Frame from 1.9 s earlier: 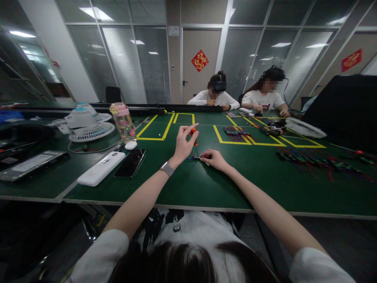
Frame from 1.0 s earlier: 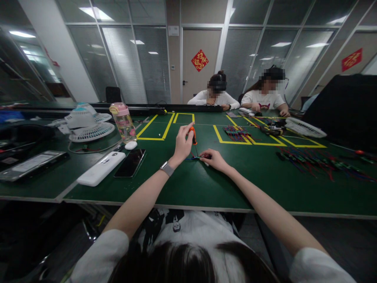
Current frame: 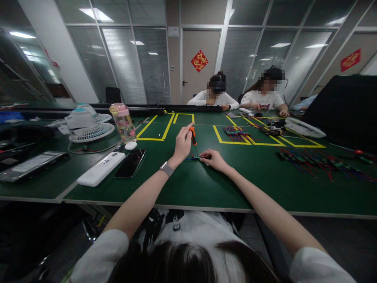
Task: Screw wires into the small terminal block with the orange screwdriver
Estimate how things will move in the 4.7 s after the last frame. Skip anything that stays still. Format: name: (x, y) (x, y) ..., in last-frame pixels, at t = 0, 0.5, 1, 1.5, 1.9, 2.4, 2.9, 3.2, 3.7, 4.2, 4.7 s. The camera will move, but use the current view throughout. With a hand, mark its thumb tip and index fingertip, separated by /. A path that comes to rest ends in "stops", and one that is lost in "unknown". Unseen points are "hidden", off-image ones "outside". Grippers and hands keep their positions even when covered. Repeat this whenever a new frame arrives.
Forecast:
left hand: (190, 130)/(196, 123) (195, 131)/(196, 126) (196, 133)/(197, 126) (196, 138)/(199, 123) (195, 137)/(199, 124) (196, 136)/(197, 123) (197, 137)/(198, 123) (195, 136)/(197, 121) (195, 134)/(198, 122) stops

